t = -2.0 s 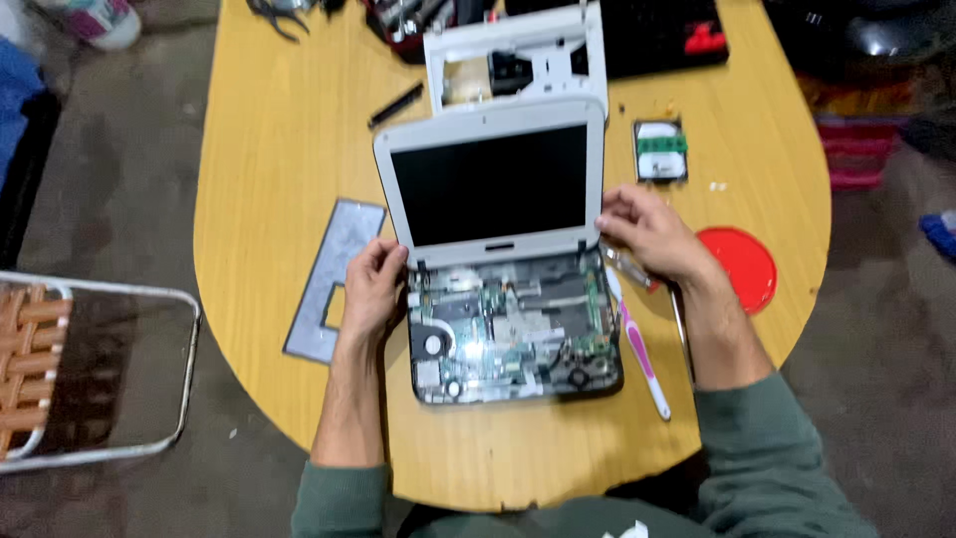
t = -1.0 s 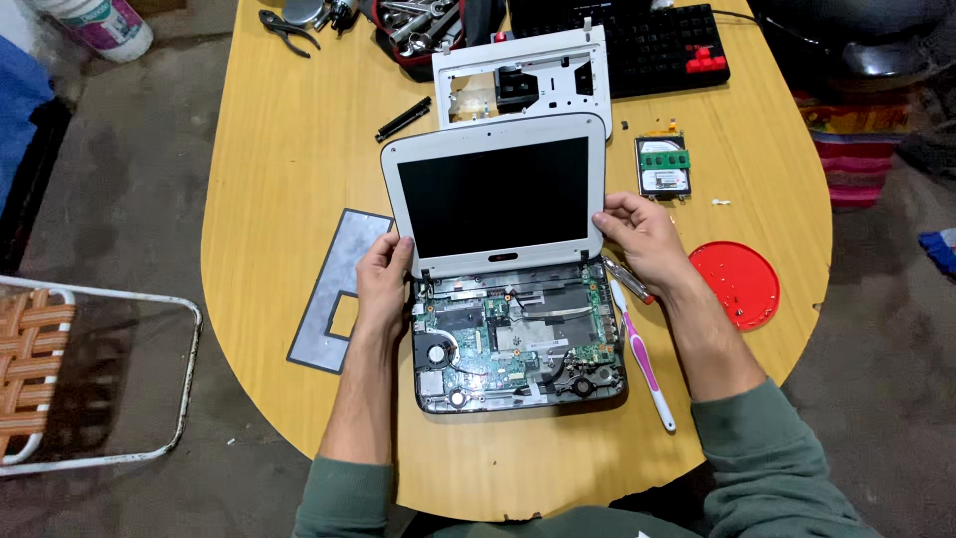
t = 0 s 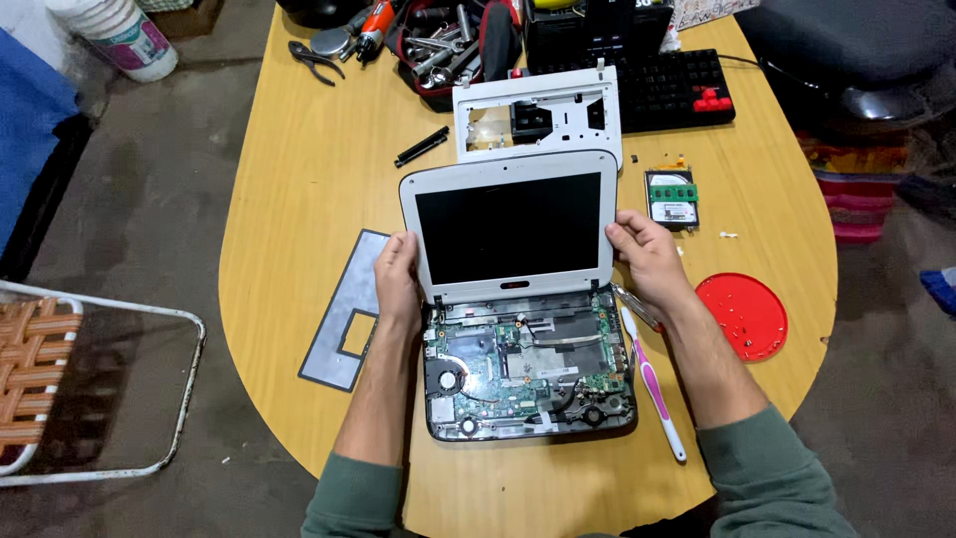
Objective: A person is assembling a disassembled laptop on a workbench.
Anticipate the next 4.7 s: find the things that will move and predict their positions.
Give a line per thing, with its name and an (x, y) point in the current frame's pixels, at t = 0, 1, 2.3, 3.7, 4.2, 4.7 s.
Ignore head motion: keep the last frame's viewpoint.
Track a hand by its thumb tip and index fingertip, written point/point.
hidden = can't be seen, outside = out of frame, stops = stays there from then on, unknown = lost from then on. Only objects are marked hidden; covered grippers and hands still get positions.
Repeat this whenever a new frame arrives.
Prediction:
left hand: (407, 234)/(421, 245) (434, 305)/(436, 263) (438, 307)/(433, 268) (481, 310)/(427, 278) (487, 312)/(409, 261) (451, 308)/(430, 263)
right hand: (610, 225)/(602, 221) (600, 293)/(595, 247) (614, 298)/(604, 252) (557, 302)/(607, 259) (544, 302)/(609, 243) (577, 299)/(589, 257)

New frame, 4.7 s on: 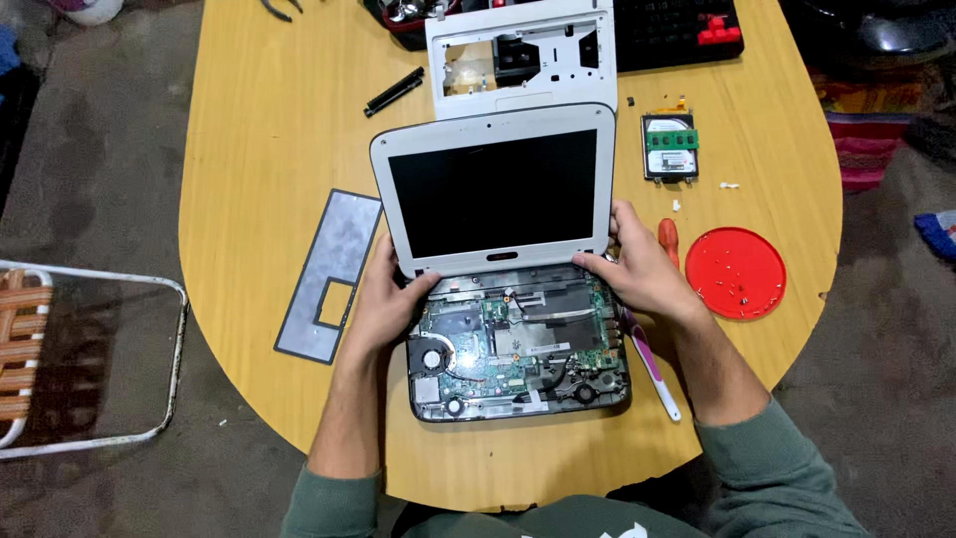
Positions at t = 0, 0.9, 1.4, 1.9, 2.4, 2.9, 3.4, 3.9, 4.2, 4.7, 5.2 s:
left hand: (440, 277)/(415, 228) (409, 284)/(407, 252) (416, 277)/(408, 238) (416, 282)/(408, 240) (422, 285)/(414, 240) (433, 292)/(423, 243) (388, 287)/(393, 248) (417, 317)/(418, 308) (414, 317)/(418, 299) stops
right hand: (574, 263)/(587, 217) (598, 264)/(597, 230) (599, 262)/(604, 239) (589, 272)/(598, 232) (587, 265)/(592, 229) (594, 265)/(601, 230) (597, 269)/(603, 234) (615, 239)/(620, 215) (614, 237)/(616, 219) stops

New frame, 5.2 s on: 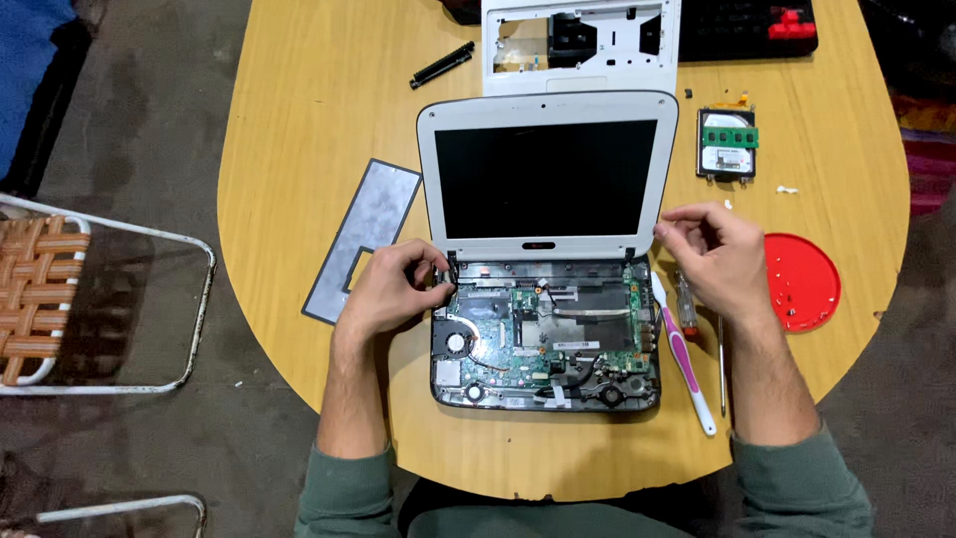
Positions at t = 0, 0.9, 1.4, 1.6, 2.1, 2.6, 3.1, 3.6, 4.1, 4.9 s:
right hand: (660, 228)/(665, 217) (459, 281)/(460, 275) (464, 275)/(472, 279) (462, 274)/(466, 277) (460, 272)/(463, 270) (463, 275)/(460, 259) (460, 274)/(453, 257) (461, 271)/(458, 259) (457, 269)/(461, 266) (455, 265)/(457, 266)

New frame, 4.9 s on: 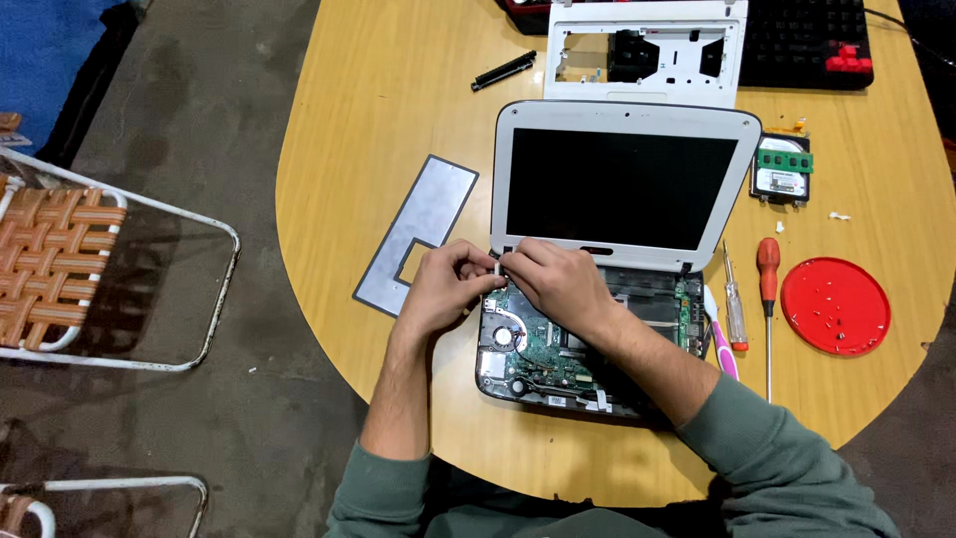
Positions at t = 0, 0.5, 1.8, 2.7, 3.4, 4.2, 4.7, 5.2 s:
right hand: (508, 265)/(509, 266) (514, 278)/(512, 275) (512, 273)/(516, 271) (509, 272)/(519, 276) (508, 270)/(514, 268) (515, 285)/(510, 269) stops

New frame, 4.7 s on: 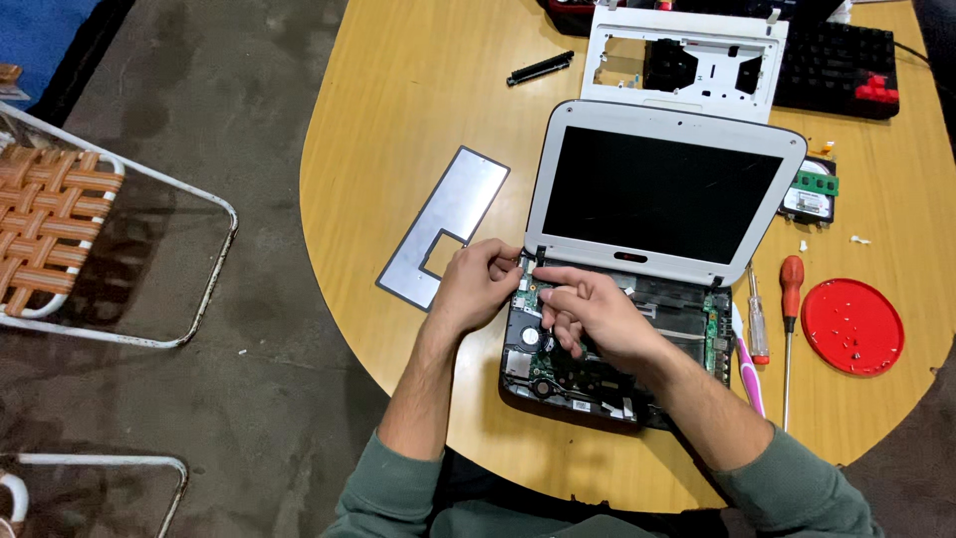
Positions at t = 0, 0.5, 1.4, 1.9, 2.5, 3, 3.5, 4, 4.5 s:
right hand: (542, 295)/(535, 274) (545, 290)/(537, 271) (547, 294)/(533, 271) (549, 289)/(531, 269) (549, 290)/(532, 267) (552, 296)/(533, 276) (616, 286)/(586, 253) (709, 431)/(712, 401) (676, 439)/(683, 437)

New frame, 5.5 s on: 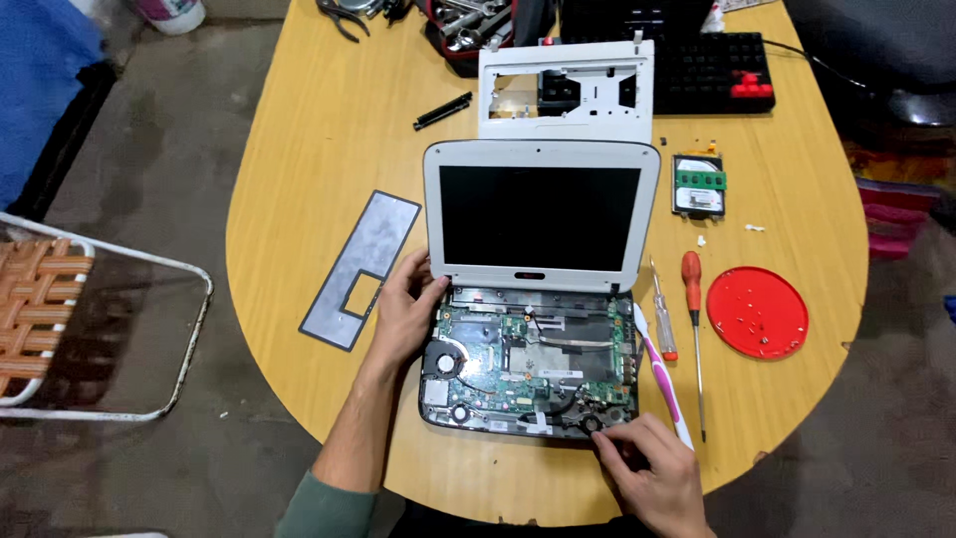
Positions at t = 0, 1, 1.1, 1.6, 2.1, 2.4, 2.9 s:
left hand: (445, 278)/(438, 246) (448, 278)/(441, 238) (449, 279)/(440, 239) (484, 297)/(449, 256) (485, 293)/(450, 263) stops
right hand: (598, 437)/(603, 442) (650, 298)/(679, 248) (632, 295)/(656, 236) (626, 293)/(642, 258) (619, 295)/(639, 264) (606, 291)/(631, 242) (593, 288)/(631, 234)

